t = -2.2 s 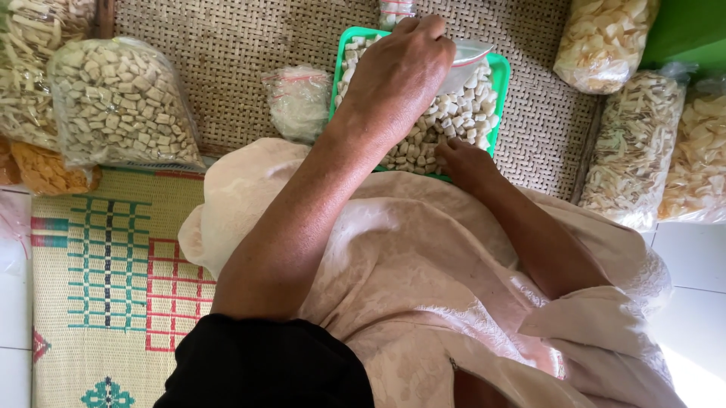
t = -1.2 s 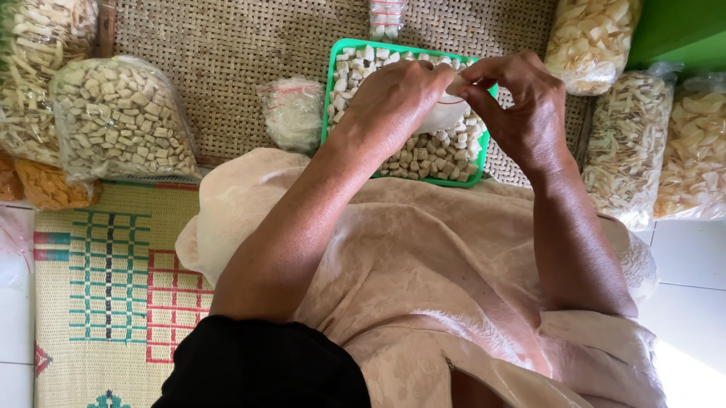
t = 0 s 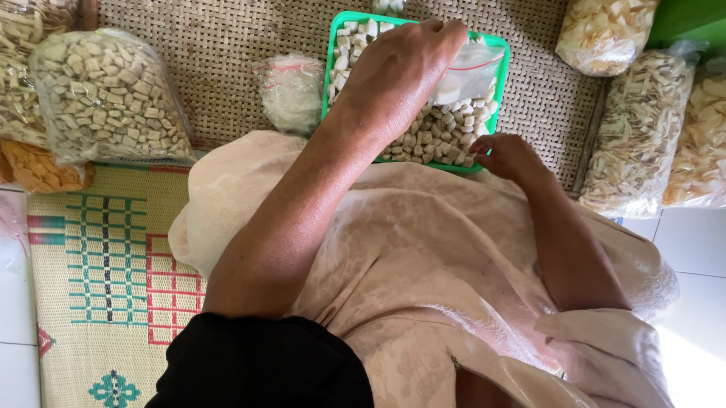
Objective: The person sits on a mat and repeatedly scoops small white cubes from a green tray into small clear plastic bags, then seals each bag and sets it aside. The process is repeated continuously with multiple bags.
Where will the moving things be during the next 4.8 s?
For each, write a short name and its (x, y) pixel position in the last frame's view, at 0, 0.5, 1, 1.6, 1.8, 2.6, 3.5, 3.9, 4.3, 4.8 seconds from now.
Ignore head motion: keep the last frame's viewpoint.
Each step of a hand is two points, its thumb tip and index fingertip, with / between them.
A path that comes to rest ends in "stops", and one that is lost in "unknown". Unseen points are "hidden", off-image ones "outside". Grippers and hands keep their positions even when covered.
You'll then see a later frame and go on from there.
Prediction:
small clear zip bag with red seal: (467, 75) (468, 79) (463, 83) (461, 90) (458, 94) (452, 103) (455, 90) (451, 91) (450, 87) (456, 96)
small white cube: hidden hidden hidden (507, 55) (471, 66) hidden hidden hidden hidden hidden
left hand: (408, 69)/(438, 61) (405, 72)/(436, 69) (411, 72)/(434, 68) (422, 84)/(447, 66) (432, 82)/(449, 67) (424, 87)/(447, 72) (407, 70)/(433, 67) (396, 77)/(427, 72) (409, 77)/(427, 68) (418, 81)/(431, 82)
right hand: (477, 158)/(472, 152) (449, 158)/(456, 146) (450, 156)/(452, 147) (502, 57)/(532, 45) (472, 70)/(484, 57) (467, 102)/(440, 90) (486, 135)/(478, 129) (458, 165)/(452, 151) (460, 127)/(468, 121) (486, 69)/(504, 62)

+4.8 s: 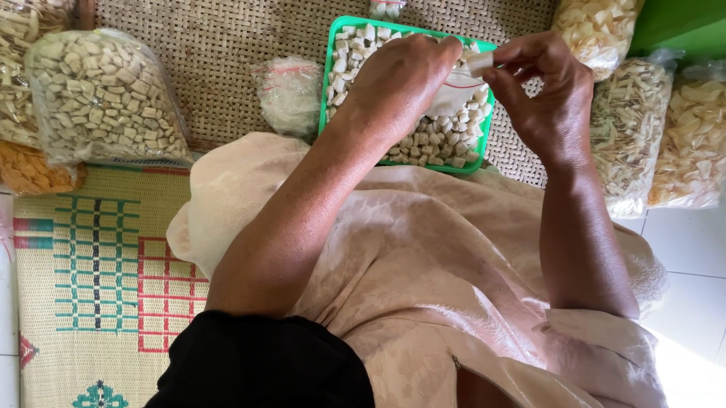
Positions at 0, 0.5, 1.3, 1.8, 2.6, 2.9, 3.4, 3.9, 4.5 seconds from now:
left hand: (419, 79)/(433, 79) (405, 73)/(430, 75) (433, 88)/(450, 63) (439, 86)/(454, 64) (437, 84)/(453, 69) (433, 78)/(454, 67) (415, 70)/(444, 65) (417, 70)/(442, 71) (416, 79)/(442, 74)
right hand: (485, 66)/(504, 59) (493, 64)/(497, 48) (459, 100)/(478, 79) (457, 104)/(468, 83) (458, 104)/(453, 87) (467, 102)/(478, 91) (487, 149)/(479, 142) (467, 163)/(471, 158) (514, 83)/(525, 75)

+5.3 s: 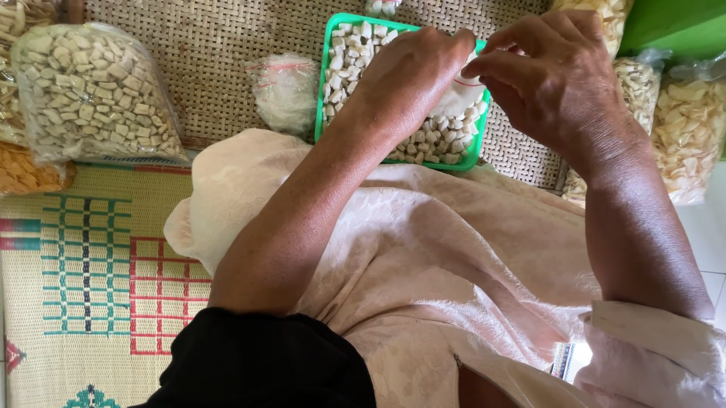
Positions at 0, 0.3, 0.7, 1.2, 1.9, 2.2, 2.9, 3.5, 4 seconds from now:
small clear zip bag with red seal: (458, 95) (458, 95) (458, 93) (477, 51) (475, 51) (477, 38) (488, 32) (480, 45) (480, 51)
left hand: (435, 75)/(452, 67) (436, 72)/(453, 65) (449, 59)/(464, 50) (473, 82)/(491, 15) (483, 74)/(504, 25) (478, 67)/(486, 22) (488, 64)/(493, 33) (459, 54)/(464, 28) (466, 57)/(471, 36)
right hand: (478, 67)/(469, 70) (469, 97)/(461, 70) (471, 89)/(469, 82) (503, 39)/(492, 39) (505, 43)/(483, 34) (503, 46)/(498, 28) (523, 34)/(499, 14) (515, 47)/(510, 22) (520, 45)/(503, 32)

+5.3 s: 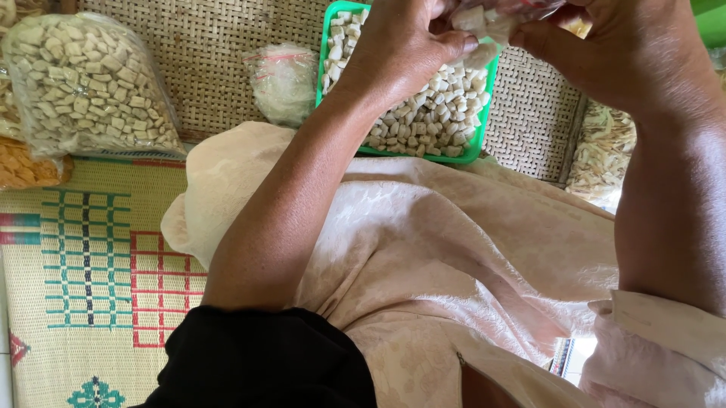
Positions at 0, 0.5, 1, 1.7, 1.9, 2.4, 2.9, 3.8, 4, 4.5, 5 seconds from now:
small clear zip bag with red seal: (491, 23) (487, 33) (480, 48) (454, 76) (453, 75) (465, 50) (459, 49) (455, 62) (458, 65) stops
small white cube: hidden hidden hidden hidden hidden hidden (468, 121) (518, 48) (492, 35) (466, 42) hidden
left hand: (468, 43)/(471, 34) (470, 48)/(475, 19) (468, 59)/(457, 44) unknown

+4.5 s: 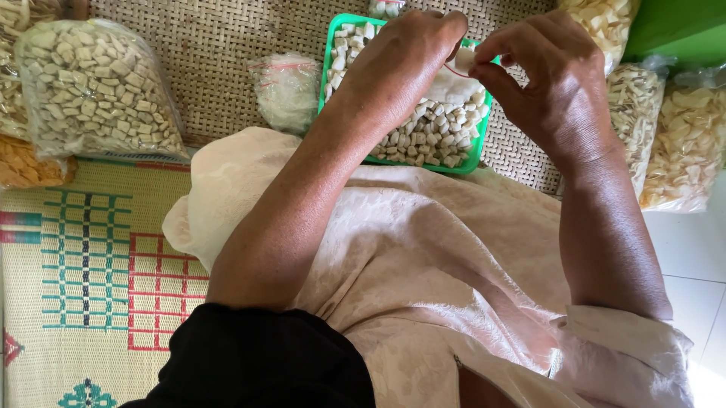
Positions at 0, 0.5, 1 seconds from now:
left hand: (409, 65)/(435, 59) (438, 62)/(441, 61) (433, 63)/(453, 64)
right hand: (466, 59)/(483, 60) (479, 50)/(491, 36) (472, 78)/(485, 69)

